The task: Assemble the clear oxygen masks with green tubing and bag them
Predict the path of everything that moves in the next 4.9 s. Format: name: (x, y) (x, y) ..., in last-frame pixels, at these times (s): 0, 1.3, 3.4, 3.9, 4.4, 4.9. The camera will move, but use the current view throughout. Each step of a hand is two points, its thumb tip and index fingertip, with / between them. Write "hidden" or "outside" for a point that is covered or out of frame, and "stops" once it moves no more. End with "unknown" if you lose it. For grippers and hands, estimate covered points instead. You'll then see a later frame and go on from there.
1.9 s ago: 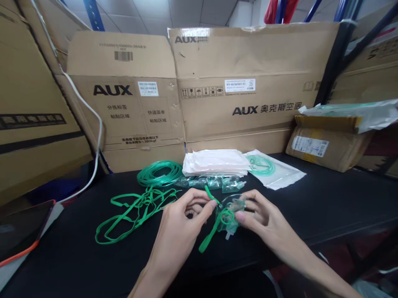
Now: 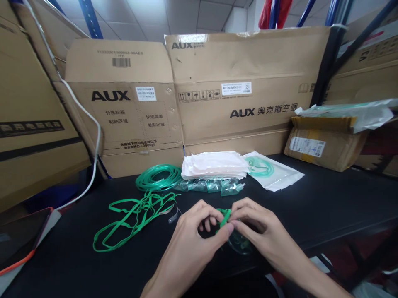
clear oxygen mask: (236, 234) (243, 222) (224, 203) (225, 206) (232, 208) (262, 172)
green elastic strap: (224, 218) (245, 246) (227, 239) (228, 241) (226, 245) (235, 205)
left hand: (226, 222)/(222, 228) (236, 223)/(242, 217) (223, 207)/(222, 196) (223, 208)/(222, 198) (229, 210)/(222, 205) (214, 234)/(212, 223)
right hand: (231, 222)/(230, 230) (249, 213)/(245, 216) unknown

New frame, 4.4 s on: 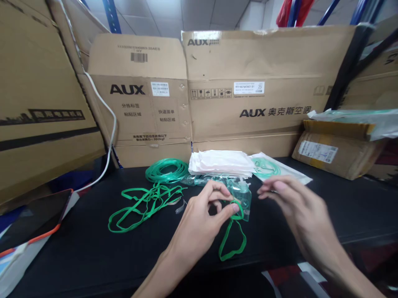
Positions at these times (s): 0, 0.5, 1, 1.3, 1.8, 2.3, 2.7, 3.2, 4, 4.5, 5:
clear oxygen mask: (239, 203) (272, 172) (253, 215) (254, 215) (253, 213) (253, 214) (253, 214) (253, 213) (282, 201) (297, 195) (283, 199)
green elastic strap: (233, 236) (242, 200) (226, 220) (227, 209) (228, 208) (228, 209) (227, 209) (228, 209) (256, 205) (268, 205) (286, 223)
coil of green tubing: (167, 170) (167, 170) (167, 170) (167, 170) (167, 167) (165, 157) (169, 153) (165, 136) (237, 222) (236, 223) (228, 221)
left hand: (236, 205)/(230, 199) (221, 225)/(219, 215) (207, 226)/(211, 233) (164, 159)/(161, 160) (157, 163)/(154, 160) (158, 146)/(155, 145) (158, 143)/(156, 142) (150, 129)/(149, 130) (219, 189)/(216, 194) (252, 267)/(259, 248) (244, 249)/(247, 240)
right hand: (275, 190)/(263, 184) (275, 176)/(272, 163) (251, 222)/(245, 206) (249, 223)/(243, 207) (249, 221)/(243, 204) (249, 221)/(243, 204) (249, 222)/(243, 204) (250, 222)/(244, 204) (279, 202)/(275, 189) (287, 196)/(288, 185) (278, 202)/(279, 187)

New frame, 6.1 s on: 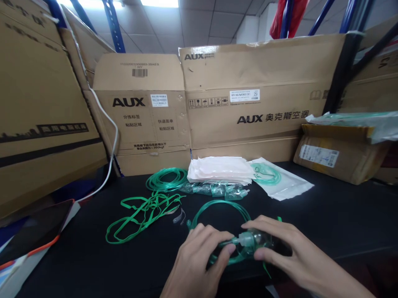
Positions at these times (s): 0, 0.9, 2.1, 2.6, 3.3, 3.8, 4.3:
clear oxygen mask: (256, 243) (253, 245) (251, 246) stops
green elastic strap: (277, 222) (268, 218) (273, 225) stops
right hand: (253, 251)/(244, 227) (252, 260)/(242, 236) (245, 256)/(237, 233) (244, 263)/(239, 249) (243, 267)/(236, 245) (242, 264)/(236, 248) (242, 262)/(237, 243)

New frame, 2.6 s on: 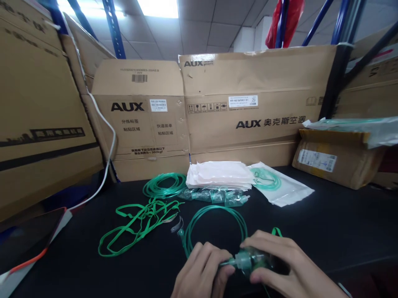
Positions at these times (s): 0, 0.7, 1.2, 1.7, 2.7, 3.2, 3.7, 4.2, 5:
right hand: (247, 276)/(241, 260) (245, 281)/(237, 256) (244, 277)/(238, 259) (245, 275)/(238, 254) (243, 278)/(239, 256) (244, 279)/(238, 255) (244, 281)/(239, 255) (244, 279)/(238, 255) (257, 279)/(246, 247)

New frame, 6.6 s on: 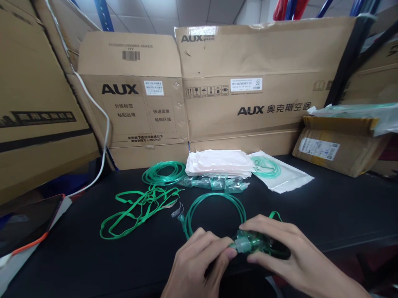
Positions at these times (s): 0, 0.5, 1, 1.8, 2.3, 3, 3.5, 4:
clear oxygen mask: (252, 243) (254, 242) (254, 244) (253, 247) (253, 255) (275, 225) (277, 225) (280, 225)
green elastic strap: (275, 216) (283, 221) (283, 222) (281, 223) (278, 225) (260, 199) (266, 211) (242, 201)
coil of green tubing: (215, 222) (215, 221) (215, 221) (216, 222) (215, 223) (229, 226) (237, 239) (237, 229)
left hand: (227, 249)/(237, 245) (224, 249)/(234, 240) (225, 250)/(235, 250) (220, 249)/(233, 254) (218, 244)/(233, 252) (238, 259)/(247, 252) (263, 208)/(273, 208) (213, 192)/(214, 193)
right hand: (249, 257)/(240, 230) (246, 258)/(243, 238) (248, 259)/(243, 242) (244, 259)/(247, 258) (241, 273)/(234, 257) (283, 230)/(265, 218) (288, 238)/(267, 227) (291, 236)/(271, 222)

